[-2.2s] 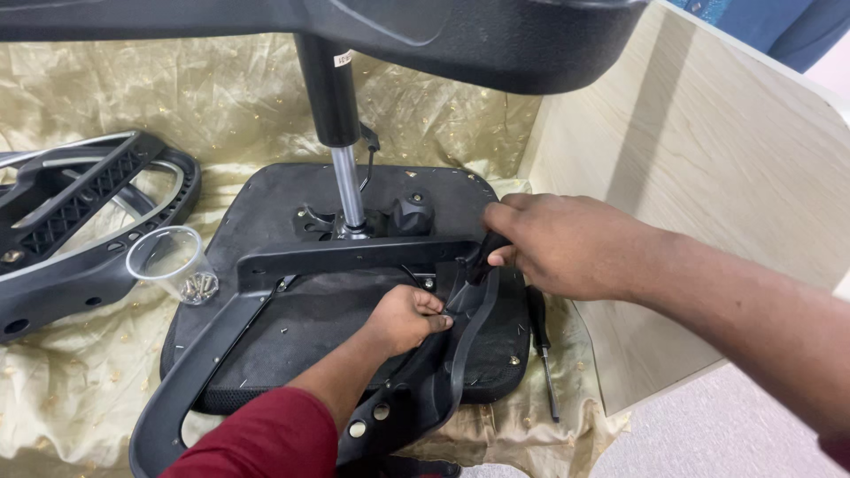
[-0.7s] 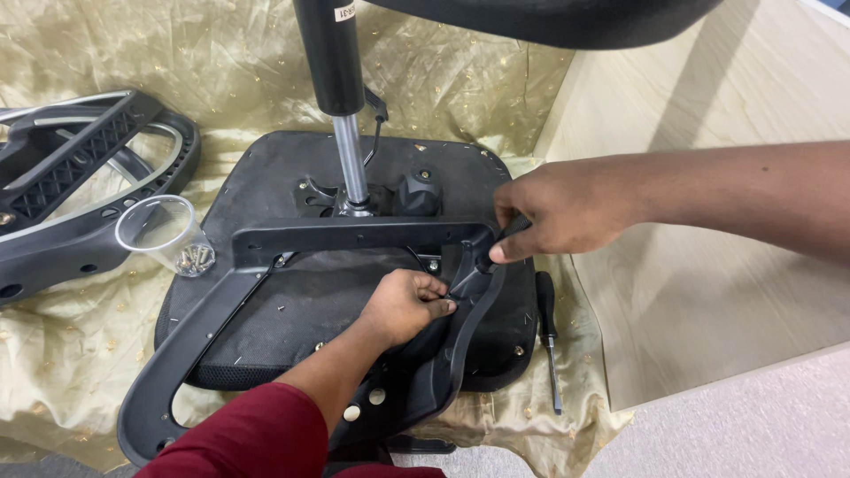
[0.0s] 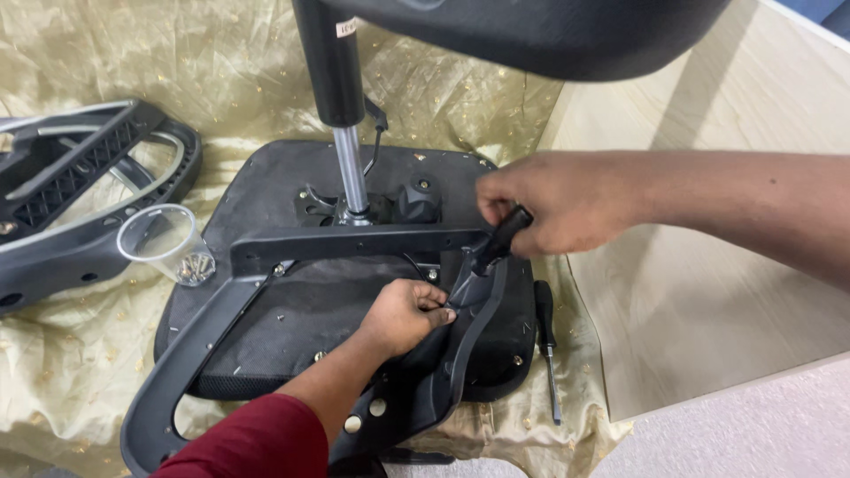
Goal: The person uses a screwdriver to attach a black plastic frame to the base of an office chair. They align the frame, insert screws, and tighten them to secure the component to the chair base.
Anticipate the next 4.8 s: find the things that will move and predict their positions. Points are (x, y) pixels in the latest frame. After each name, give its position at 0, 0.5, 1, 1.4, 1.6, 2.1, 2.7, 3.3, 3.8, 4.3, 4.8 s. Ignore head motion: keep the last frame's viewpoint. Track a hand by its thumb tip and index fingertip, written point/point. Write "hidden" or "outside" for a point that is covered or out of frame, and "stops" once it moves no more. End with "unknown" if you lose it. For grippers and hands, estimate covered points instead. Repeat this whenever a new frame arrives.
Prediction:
black-handled screwdriver: (486, 258) (465, 241) (477, 250) (474, 249) (473, 252) (473, 256) (467, 262) (467, 255) (467, 262) (489, 258) (479, 262)
right hand: (518, 255)/(507, 227) (457, 215)/(451, 182) (485, 231)/(479, 183) (475, 236)/(472, 188) (474, 235)/(468, 194) (477, 233)/(486, 203) (468, 234)/(475, 212) (470, 233)/(473, 191) (468, 238)/(479, 208) (504, 243)/(498, 182) (485, 251)/(484, 206)

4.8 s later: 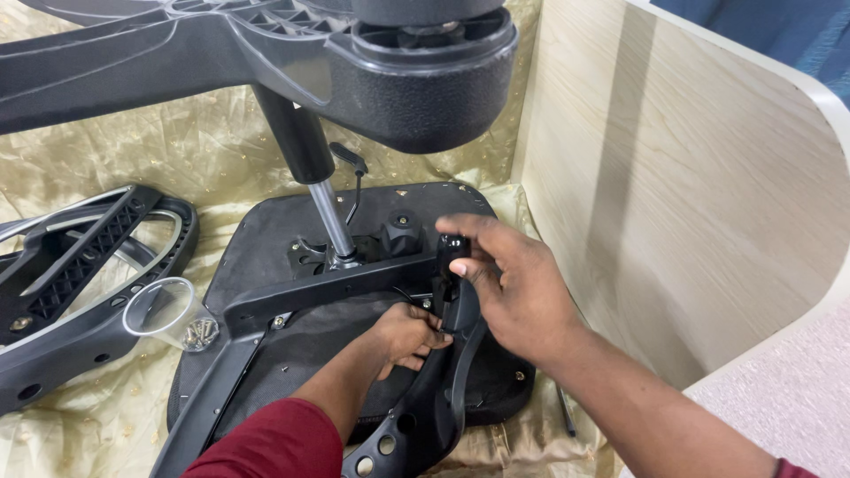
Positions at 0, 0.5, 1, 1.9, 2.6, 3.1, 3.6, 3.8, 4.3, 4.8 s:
black-handled screwdriver: (448, 280) (446, 285) (458, 281) (459, 274) (454, 277) (447, 277) (451, 270) (450, 274) (459, 267) (464, 274)
right hand: (452, 269)/(444, 228) (445, 269)/(450, 244) (464, 260)/(451, 221) (465, 254)/(447, 212) (460, 255)/(442, 218) (456, 263)/(430, 229) (461, 259)/(438, 219) (457, 258)/(445, 218) (465, 250)/(463, 214) (458, 257)/(489, 232)

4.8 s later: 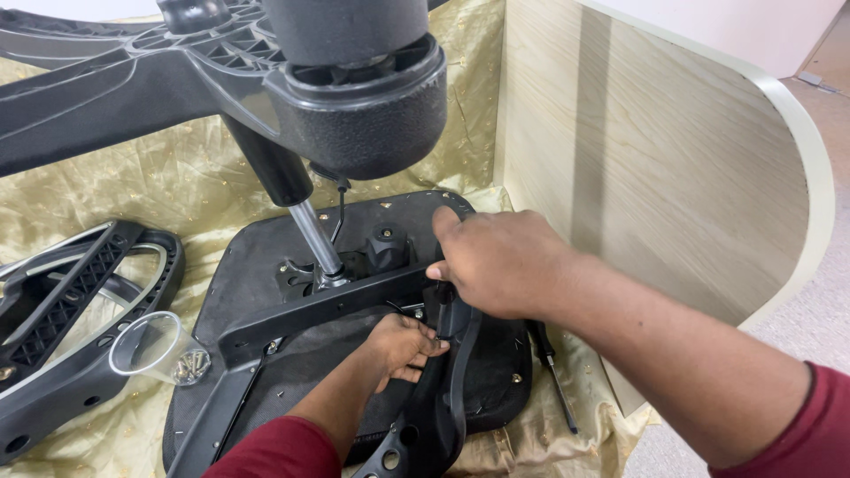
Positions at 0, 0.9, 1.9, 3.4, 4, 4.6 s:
black-handled screwdriver: (445, 288) (446, 298) (442, 297) (438, 314) (433, 306) (435, 307)
right hand: (437, 272)/(467, 244) (442, 285)/(455, 248) (434, 266)/(468, 238) (444, 296)/(494, 281) (425, 275)/(468, 262) (435, 282)/(449, 246)

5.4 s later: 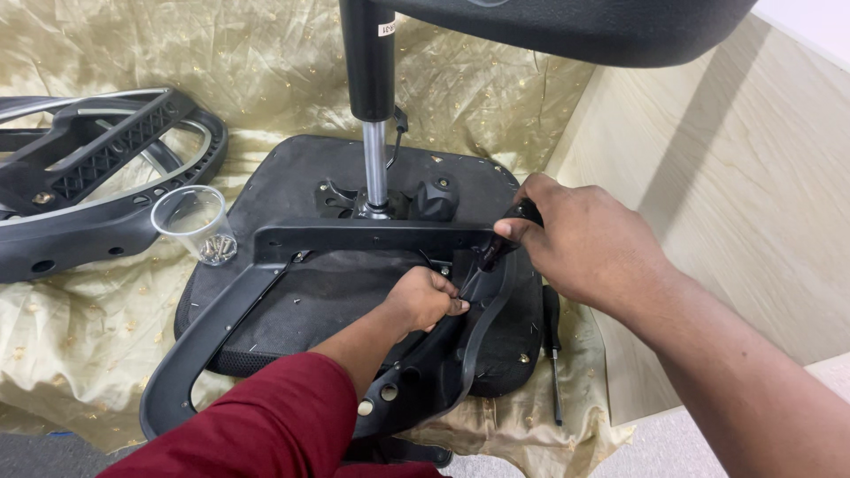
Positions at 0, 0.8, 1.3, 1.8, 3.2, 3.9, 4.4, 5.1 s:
right hand: (504, 226)/(534, 210) (502, 218)/(520, 209) (515, 227)/(542, 214) (511, 220)/(526, 201) (514, 248)/(534, 201) (503, 245)/(509, 204) (498, 240)/(505, 204) (514, 238)/(501, 184)

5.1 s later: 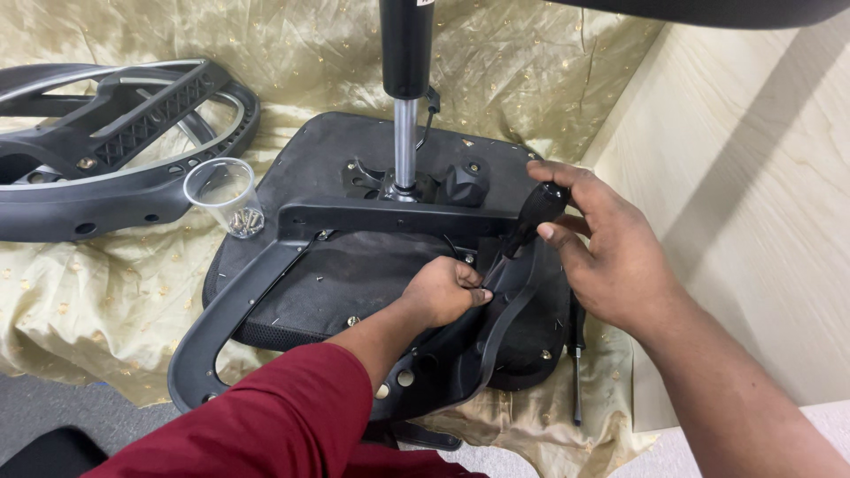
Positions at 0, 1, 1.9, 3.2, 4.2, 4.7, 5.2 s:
right hand: (546, 229)/(536, 171) (522, 234)/(539, 169) (523, 239)/(524, 172) (534, 225)/(552, 180) (533, 234)/(546, 182) (527, 237)/(537, 190) (532, 231)/(545, 183)

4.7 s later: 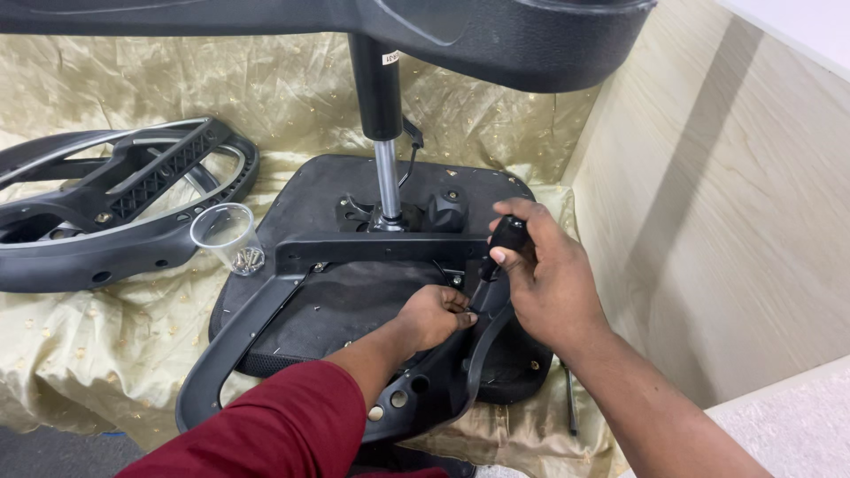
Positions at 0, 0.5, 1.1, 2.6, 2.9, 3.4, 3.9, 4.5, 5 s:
black-handled screwdriver: (491, 267) (490, 263) (487, 263) (504, 256) (491, 252) (496, 255) (490, 255) (492, 250) (493, 248)
right hand: (494, 253)/(500, 211) (499, 247)/(507, 204) (487, 250)/(516, 207) (532, 224)/(537, 182) (513, 219)/(517, 188) (530, 208)/(528, 193) (515, 225)/(518, 204) (495, 221)/(511, 205) (511, 214)/(513, 199)

